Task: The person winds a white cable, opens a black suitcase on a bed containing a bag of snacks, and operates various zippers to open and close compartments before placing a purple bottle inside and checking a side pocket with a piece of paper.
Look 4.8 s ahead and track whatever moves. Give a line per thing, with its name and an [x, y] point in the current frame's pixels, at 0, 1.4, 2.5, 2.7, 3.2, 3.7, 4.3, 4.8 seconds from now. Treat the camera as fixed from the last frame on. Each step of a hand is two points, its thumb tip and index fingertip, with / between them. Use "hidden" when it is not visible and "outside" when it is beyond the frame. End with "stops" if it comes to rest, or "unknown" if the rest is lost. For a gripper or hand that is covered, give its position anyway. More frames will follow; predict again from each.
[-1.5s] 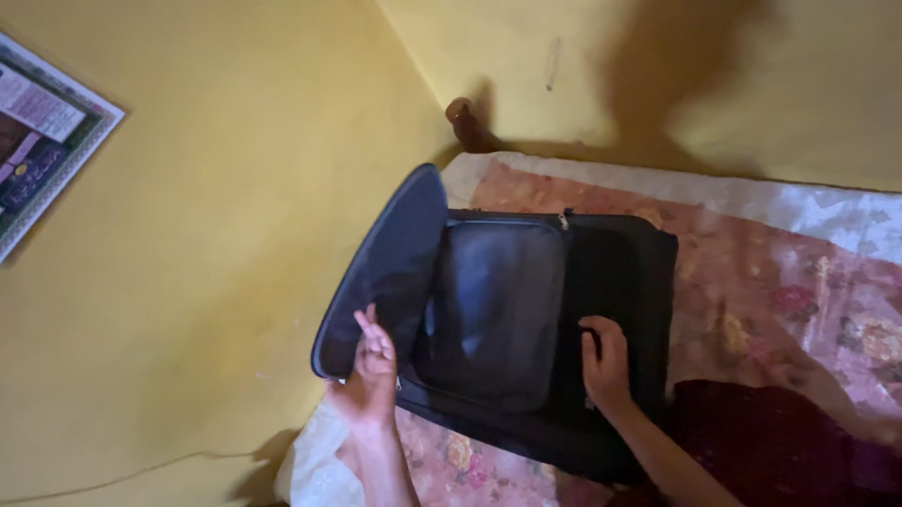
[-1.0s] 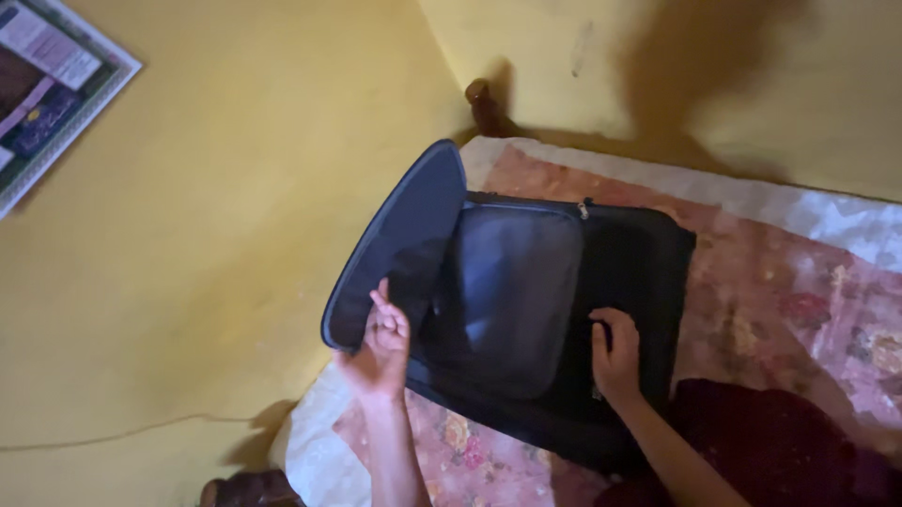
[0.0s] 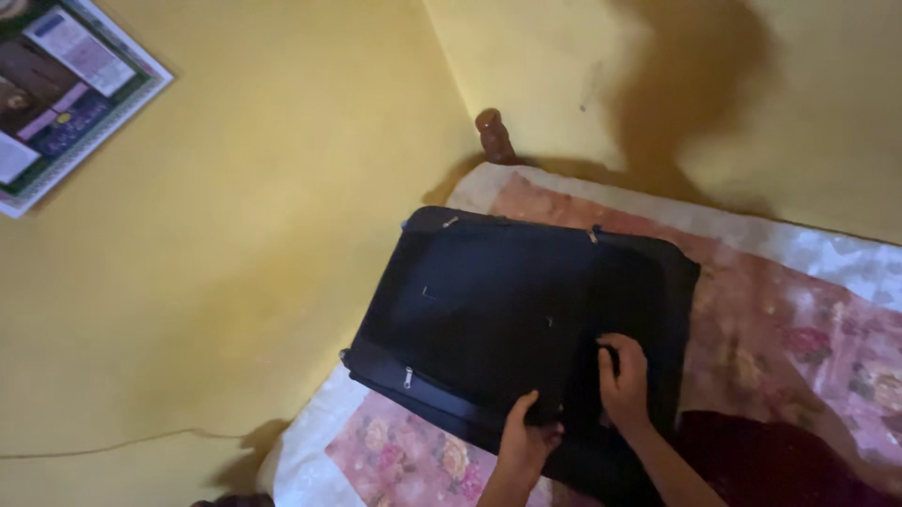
left hand: [532, 395]/[552, 403] [413, 381]/[395, 370] [414, 374]/[412, 381] [414, 375]/[413, 379] [416, 377]/[416, 384] [424, 381]/[423, 390] stops
right hand: [606, 352]/[605, 341] [570, 362]/[593, 336] stops

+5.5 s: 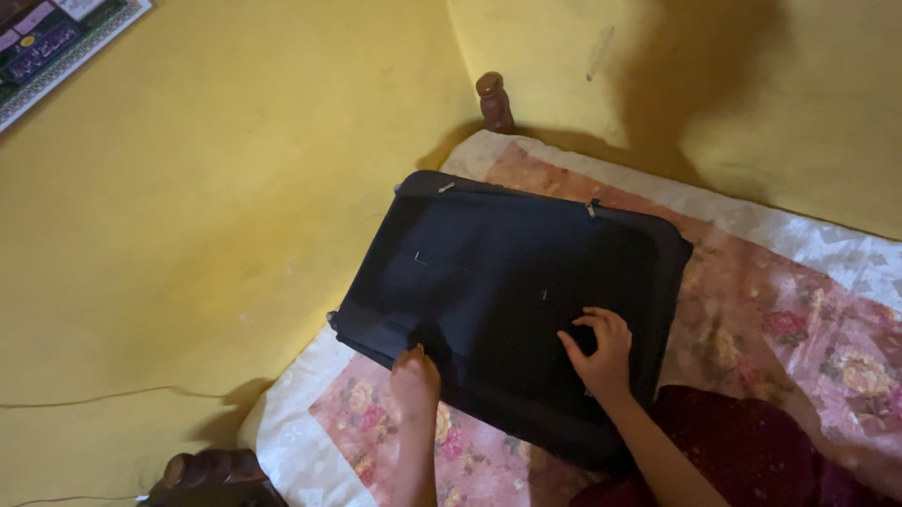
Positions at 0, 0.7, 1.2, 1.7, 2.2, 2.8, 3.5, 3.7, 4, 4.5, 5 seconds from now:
black suitcase: [514, 313] [513, 314] [511, 313] [505, 319] [500, 315] [502, 302] [525, 340] [527, 325] [500, 309] stops
left hand: [421, 352]/[421, 359] [421, 352]/[422, 363] [439, 361]/[439, 368] [432, 361]/[401, 352] [430, 366]/[400, 352] [428, 363]/[399, 353] [456, 366]/[431, 347] [459, 351]/[433, 332] [424, 360]/[406, 338] [324, 434]/[301, 422] [347, 428]/[326, 419]
right hand: [562, 336]/[579, 321] [564, 337]/[579, 324] [564, 336]/[580, 323] [614, 329]/[655, 302] [649, 329]/[675, 318] [666, 343]/[691, 324] [649, 369]/[667, 347] [609, 378]/[623, 352] [585, 371]/[593, 341] stops

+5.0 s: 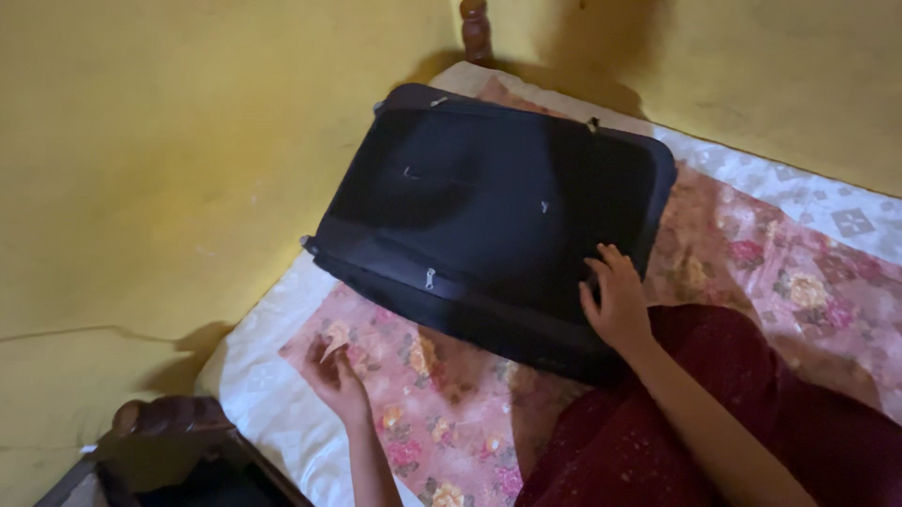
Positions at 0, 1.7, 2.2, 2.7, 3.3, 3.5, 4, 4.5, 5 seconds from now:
black suitcase: [493, 228] [493, 228] [493, 228] [493, 228] [493, 228] [493, 228] [493, 228] [493, 228] [521, 235]
purple bottle: hidden hidden hidden [257, 411] [571, 292] [573, 286] [574, 313] [684, 266] [672, 270]
left hand: [338, 352]/[316, 343] [191, 431]/[149, 429] unknown
right hand: [584, 284]/[591, 258] [588, 283]/[595, 261] [590, 286]/[598, 264] [593, 292]/[600, 270] [626, 320]/[616, 284] [594, 345]/[613, 276] [597, 378]/[575, 330] [669, 311]/[660, 286] [626, 297]/[640, 258]

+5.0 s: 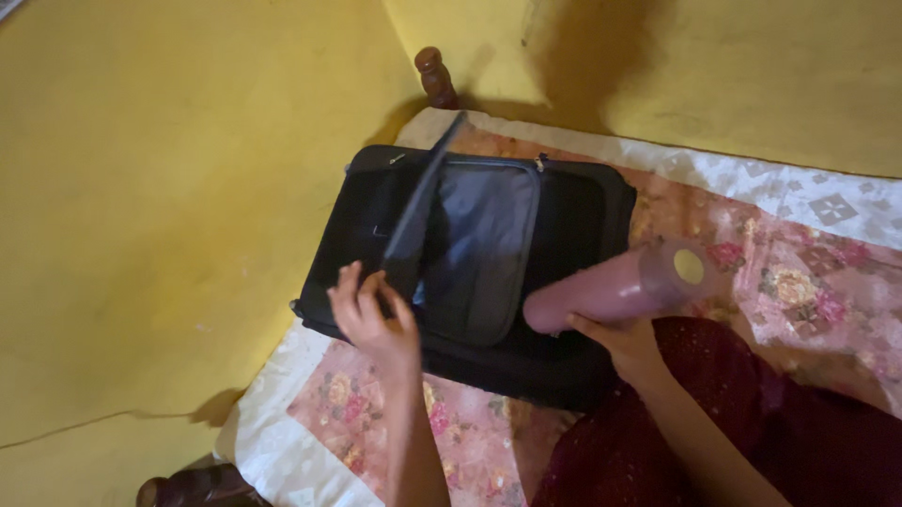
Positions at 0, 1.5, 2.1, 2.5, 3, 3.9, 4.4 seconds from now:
purple bottle: [617, 289] [481, 291] [460, 316] hidden hidden hidden hidden
left hand: [382, 287]/[378, 275] [418, 308]/[422, 294] [432, 320]/[435, 315] [440, 324]/[442, 318] [443, 326]/[443, 320] [503, 349]/[511, 344] [402, 350]/[373, 344]
right hand: [575, 322]/[587, 280] [528, 305]/[531, 265] [478, 344]/[487, 296] [437, 320]/[439, 303] [476, 343]/[466, 304] [545, 310]/[542, 294] [554, 311]/[549, 299]

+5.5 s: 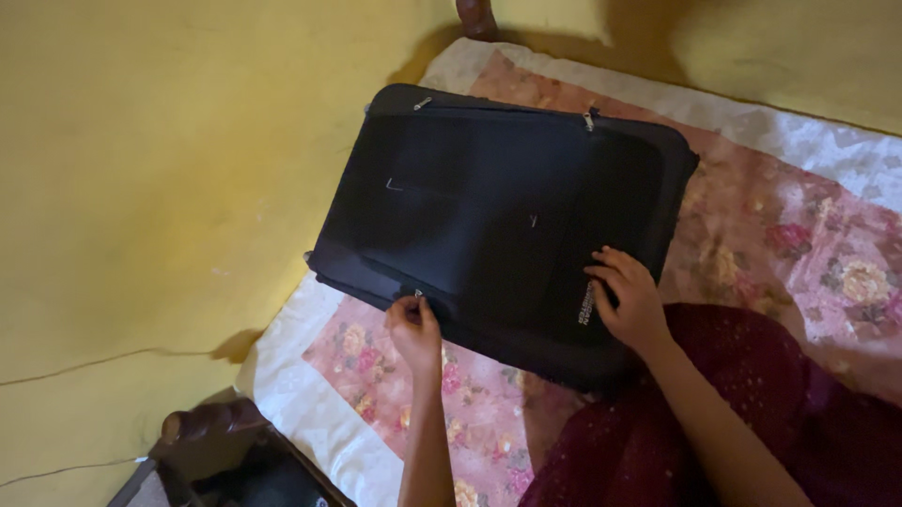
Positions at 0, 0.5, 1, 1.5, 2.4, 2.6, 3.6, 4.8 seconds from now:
left hand: [422, 298]/[417, 301] [425, 303]/[420, 304] [461, 322]/[456, 322] [494, 335]/[490, 335] [523, 343]/[517, 346] [529, 341]/[522, 344] [520, 328]/[517, 336] [518, 315]/[513, 341]
right hand: [596, 284]/[591, 269] [598, 285]/[594, 272] [600, 285]/[595, 272] [599, 285]/[596, 272] [600, 286]/[595, 273] [600, 286]/[596, 273] [531, 343]/[532, 329] [559, 326]/[553, 319]

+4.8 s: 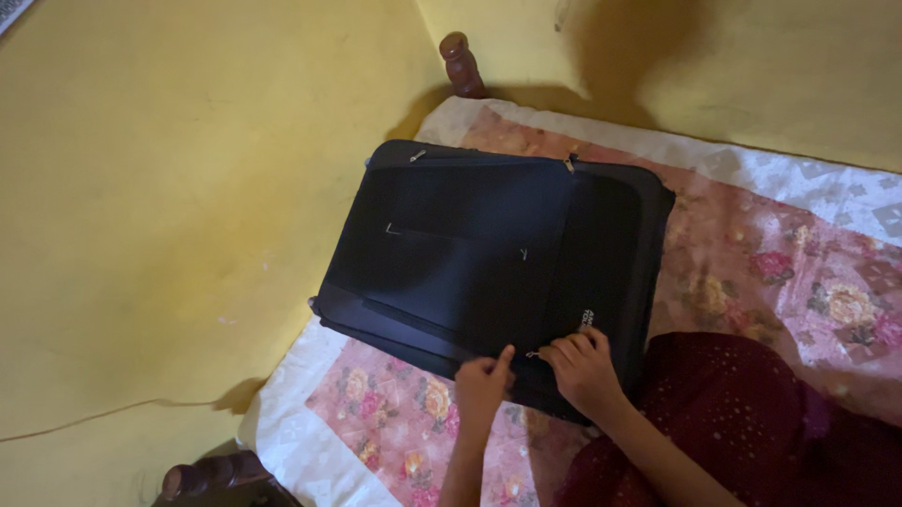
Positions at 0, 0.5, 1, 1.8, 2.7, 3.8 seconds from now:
black suitcase: [492, 273] [488, 280] [486, 279] [485, 283] [485, 286] [489, 294]
left hand: [511, 348]/[508, 374] [518, 292]/[491, 253] [521, 277]/[501, 239] [522, 278]/[500, 240] [521, 281]/[499, 244] [523, 285]/[500, 248]
right hand: [551, 357]/[545, 350] [554, 353]/[553, 347] [556, 338]/[559, 336] [568, 281]/[571, 280] [580, 206]/[583, 207] [593, 197]/[590, 183]

